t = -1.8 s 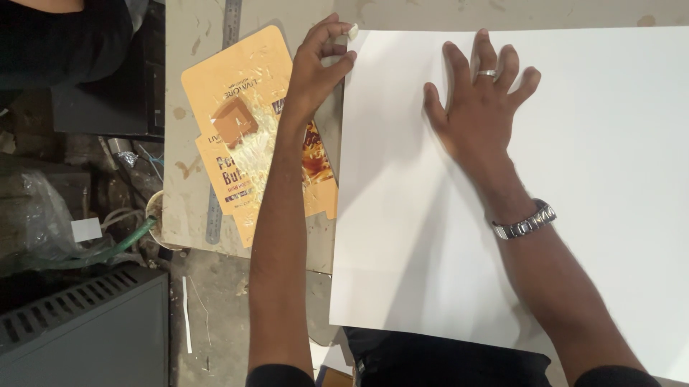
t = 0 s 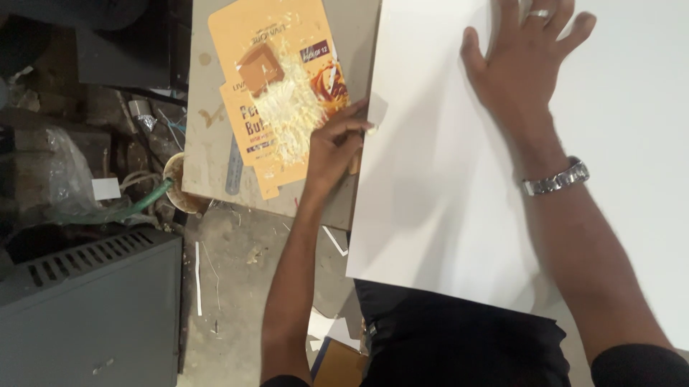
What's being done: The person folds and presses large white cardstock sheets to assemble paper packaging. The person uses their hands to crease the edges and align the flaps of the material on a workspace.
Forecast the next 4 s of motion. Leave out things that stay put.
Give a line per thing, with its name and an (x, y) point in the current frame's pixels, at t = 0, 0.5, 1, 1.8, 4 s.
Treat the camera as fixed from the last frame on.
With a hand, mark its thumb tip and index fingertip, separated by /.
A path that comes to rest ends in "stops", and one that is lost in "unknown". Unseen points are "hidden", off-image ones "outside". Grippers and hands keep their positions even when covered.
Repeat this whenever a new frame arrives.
left hand: (358, 139)/(370, 127) (351, 245)/(355, 243) (328, 224)/(341, 213) (348, 111)/(362, 97) outside

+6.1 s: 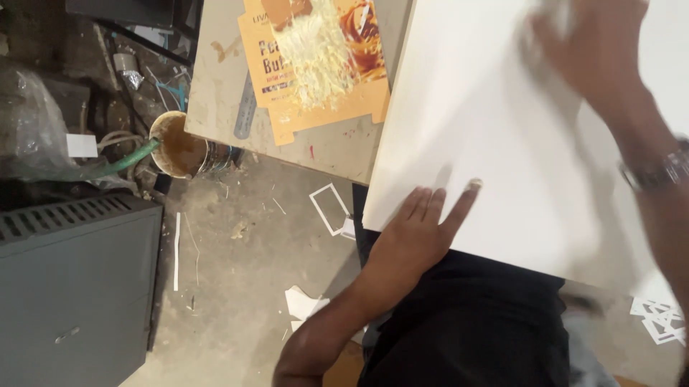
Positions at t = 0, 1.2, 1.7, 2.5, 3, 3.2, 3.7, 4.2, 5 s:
large white cardstock sheet: (560, 118) (591, 19) outside outside outside outside outside hidden hidden
left hand: (434, 222)/(470, 184) (440, 234)/(428, 232) (430, 205)/(409, 177) outside outside outside outside (437, 1)/outside (356, 207)/(306, 185)
right hand: (545, 23)/(562, 12) (550, 102)/(524, 137) outside outside outside outside outside outside outside

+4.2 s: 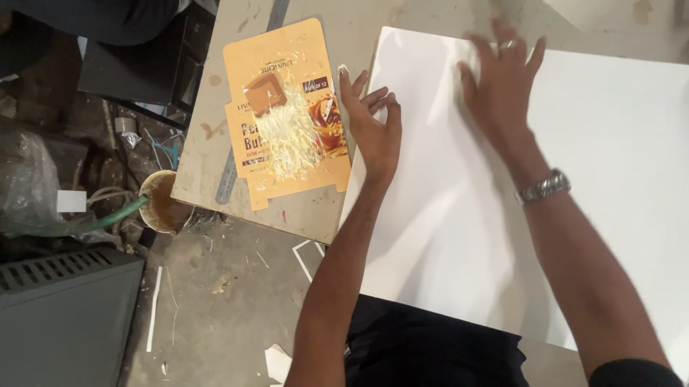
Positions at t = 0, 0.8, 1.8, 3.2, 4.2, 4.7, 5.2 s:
left hand: (391, 99)/(342, 71) (321, 267)/(278, 246) (327, 294)/(333, 246) (360, 307)/(338, 240) (290, 142)/(273, 119) (268, 151)/(277, 126) (369, 69)/(372, 43)
right hand: (465, 67)/(477, 33) (443, 88)/(463, 58) (438, 91)/(462, 59) (446, 100)/(467, 64) (457, 93)/(468, 67) (454, 94)/(470, 62) (441, 98)/(461, 60)

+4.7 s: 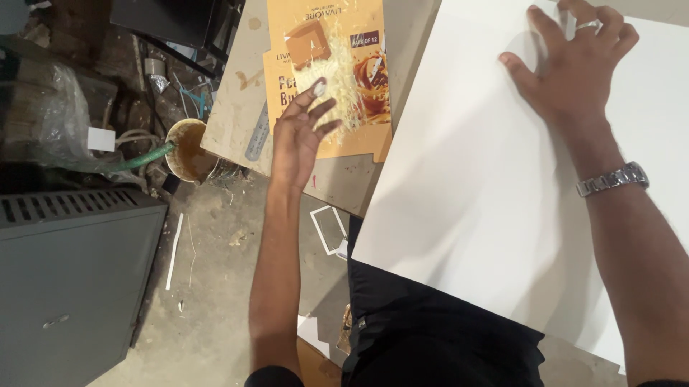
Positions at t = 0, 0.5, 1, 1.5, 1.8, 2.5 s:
left hand: (306, 116)/(318, 89) (425, 31)/(432, 0) (448, 21)/outside (435, 29)/(445, 14) (434, 17)/outside (438, 11)/outside
right hand: (519, 68)/(545, 31) (503, 72)/(534, 27) (508, 71)/(541, 28) stops

